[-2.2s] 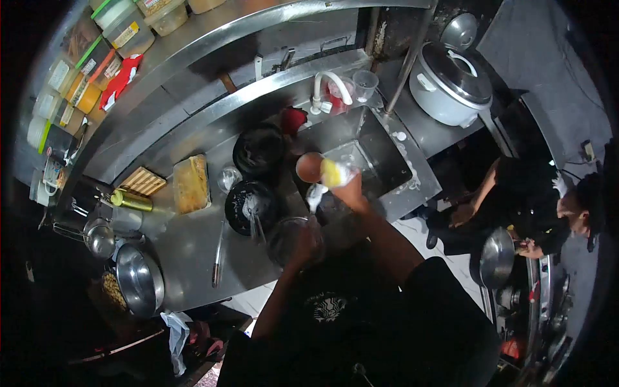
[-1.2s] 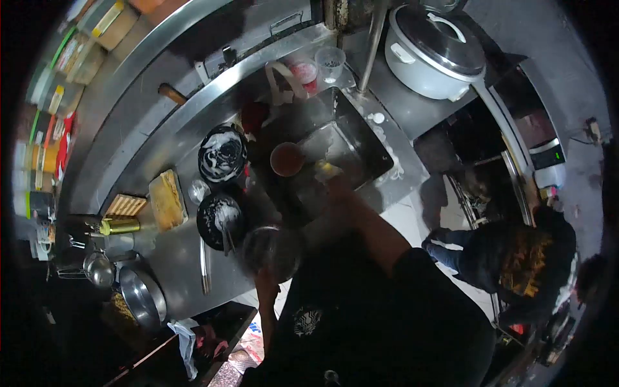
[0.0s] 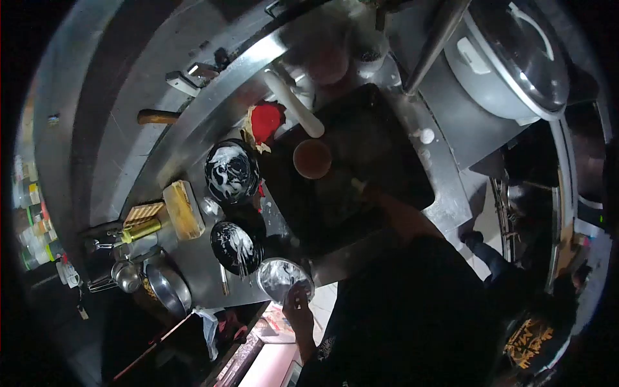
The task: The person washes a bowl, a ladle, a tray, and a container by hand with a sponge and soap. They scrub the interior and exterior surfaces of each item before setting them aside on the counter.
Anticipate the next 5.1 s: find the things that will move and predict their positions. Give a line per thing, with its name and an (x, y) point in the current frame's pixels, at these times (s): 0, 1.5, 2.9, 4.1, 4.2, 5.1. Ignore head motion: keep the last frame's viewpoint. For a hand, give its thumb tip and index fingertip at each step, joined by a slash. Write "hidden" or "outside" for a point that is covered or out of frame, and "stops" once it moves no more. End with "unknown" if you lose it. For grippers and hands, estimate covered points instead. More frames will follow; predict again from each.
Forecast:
yellow sponge: (356, 184) (323, 180) (319, 192) (363, 264) (383, 247) (377, 249)
large rectangular steel tray: hidden (345, 217) (348, 219) (311, 240) (323, 234) (347, 242)
left hand: (302, 293)/(299, 287) (307, 232)/(305, 218) (318, 223)/(314, 214) (254, 216)/(273, 210) (256, 218)/(274, 224) (319, 245)/(317, 245)
right hand: (354, 202)/(358, 194) (330, 203)/(329, 191) (324, 208)/(315, 198) (368, 293)/(350, 273) (382, 276)/(367, 251) (363, 274)/(368, 250)

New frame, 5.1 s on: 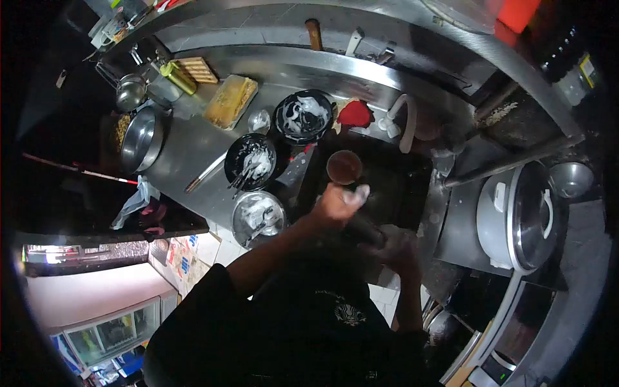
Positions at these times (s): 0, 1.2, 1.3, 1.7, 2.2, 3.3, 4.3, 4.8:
yellow sponge: (387, 239) (371, 230) (374, 227) (394, 237) (394, 233) (393, 191) (344, 183) hidden
large rectangular steel tray: (360, 225) (251, 149) (252, 148) (253, 142) stops
metal spoon-like ladle: hidden hidden hidden hidden hidden (335, 218) (316, 200) (242, 162)
left hand: (369, 202)/(362, 203) (258, 178)/(248, 181) (257, 178)/(249, 179) (306, 167)/(299, 155) (356, 177)/(354, 174) (336, 221)/(340, 212) (307, 220)/(308, 219) (228, 177)/(226, 178)
right hand: (364, 249)/(378, 237) (368, 233)/(367, 225) (371, 234)/(369, 225) (393, 239)/(396, 233) (389, 238)/(400, 234) (387, 195)/(379, 196) (346, 175)/(343, 178) (357, 163)/(357, 165)

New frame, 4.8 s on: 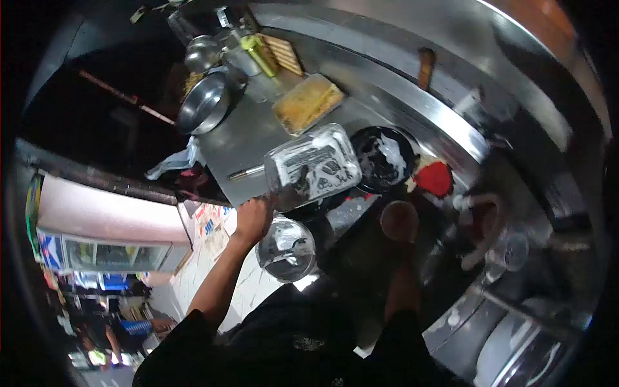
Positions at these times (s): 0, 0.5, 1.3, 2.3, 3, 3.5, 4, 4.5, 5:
yellow sponge: hidden hidden hidden (383, 321) (424, 305) (450, 276) (467, 252) (450, 324) (446, 331)
deep white bowl: (399, 221) (399, 221) (415, 235) (393, 284) (372, 263) (363, 257) (388, 256) (415, 269) (413, 264)
left hand: (269, 202)/(268, 200) (266, 222)/(260, 202) (274, 263)/(270, 245) (362, 286)/(371, 288) (344, 257)/(358, 258) (349, 244)/(359, 240) (393, 243)/(396, 242) (443, 266)/(434, 268) (428, 254)/(432, 253)
right hand: (413, 229)/(413, 231) (415, 230)/(416, 231) (420, 237)/(421, 237) (381, 330)/(387, 319) (399, 321)/(416, 312) (457, 233)/(467, 227) (466, 259)/(479, 253) (455, 334)/(470, 339) (421, 290)/(430, 284)

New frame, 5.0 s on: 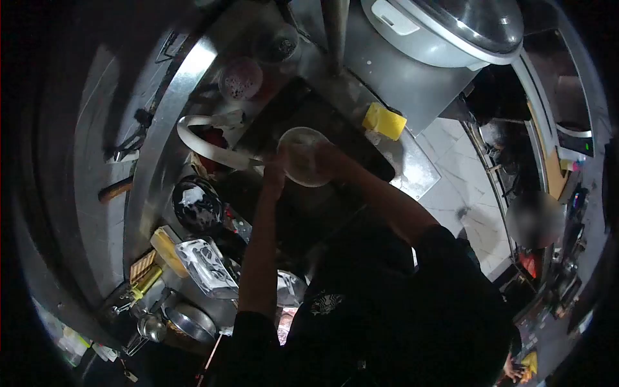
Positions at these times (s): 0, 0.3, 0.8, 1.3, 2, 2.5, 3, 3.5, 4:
deep white bowl: (305, 157) (298, 156) (290, 152) (303, 155) (271, 169) (289, 162) (294, 212) (293, 244) (291, 264)
left hand: (281, 155)/(284, 145) (280, 154)/(280, 147) (283, 161)/(270, 144) (273, 152)/(275, 142) (288, 193)/(277, 192) (294, 191)/(292, 178) (286, 215)/(291, 209) (257, 250)/(276, 230) (289, 269)/(278, 255)
right hand: (312, 173)/(308, 159) (306, 171)/(306, 163) (290, 182)/(285, 166) (321, 134)/(314, 139) (288, 160)/(276, 156) (291, 151)/(287, 134) (246, 144)/(249, 138) (256, 119)/(258, 110) (365, 141)/(363, 114)

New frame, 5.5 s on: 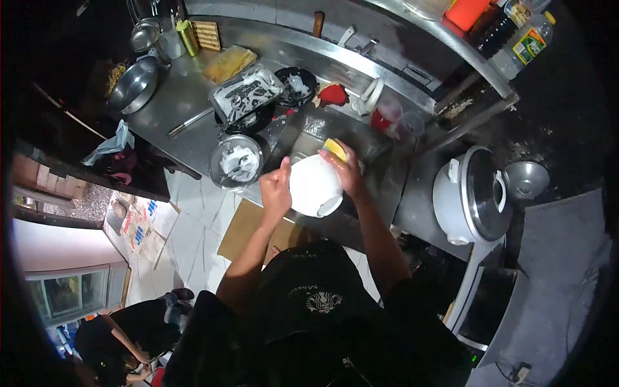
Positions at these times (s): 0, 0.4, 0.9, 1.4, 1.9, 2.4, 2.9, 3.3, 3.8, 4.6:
yellow sponge: (335, 150) (364, 133) (374, 149) (382, 138) (365, 139) (393, 126) (339, 163) (303, 161) (294, 150) (307, 161)
deep white bowl: (314, 185) (344, 164) (342, 165) (347, 123) (319, 137) (330, 123) (335, 150) (317, 147) (316, 143) (311, 140)
left hand: (287, 162)/(284, 188) (319, 134)/(314, 159) (331, 127)/(318, 146) (327, 97)/(326, 108) (312, 99)/(309, 101) (316, 70)/(323, 81) (305, 141)/(316, 144) (292, 122)/(302, 129) (290, 122)/(298, 123) (283, 118)/(294, 119)
right hand: (324, 155)/(325, 151) (371, 139)/(361, 131) (369, 152)/(367, 143) (374, 131)/(380, 127) (363, 132)/(356, 130) (363, 126)/(370, 122) (333, 169)/(339, 157) (300, 167)/(306, 162) (284, 154)/(291, 156) (304, 156)/(309, 146)

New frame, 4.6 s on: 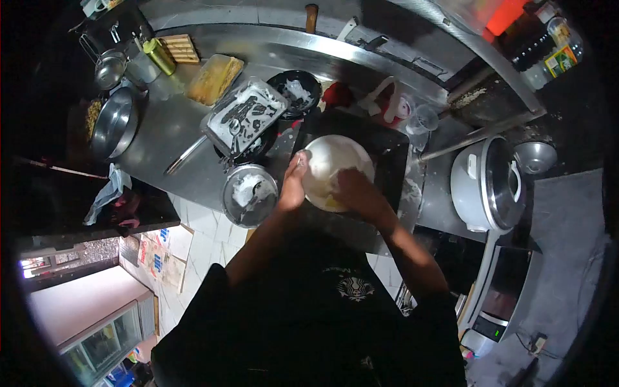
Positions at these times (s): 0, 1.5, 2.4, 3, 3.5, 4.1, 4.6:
yellow sponge: (336, 196) (387, 204) (336, 205) hidden hidden (378, 243) (322, 224)
deep white bowl: (338, 173) (251, 187) stops
small rectangular steel container: hidden (315, 180) (315, 180) (316, 176) (337, 177) (347, 211) (330, 213)
left hand: (303, 156)/(313, 151) (239, 203)/(228, 192) (307, 274)/(304, 268) (295, 275)/(293, 271) (281, 247)/(288, 244) (328, 233)/(322, 223) (300, 230)/(297, 224)
right hand: (333, 193)/(336, 179) (376, 205)/(380, 201) (323, 213)/(323, 211) (322, 189)/(320, 186) (352, 192)/(348, 185) (375, 250)/(367, 244) (324, 237)/(320, 226)

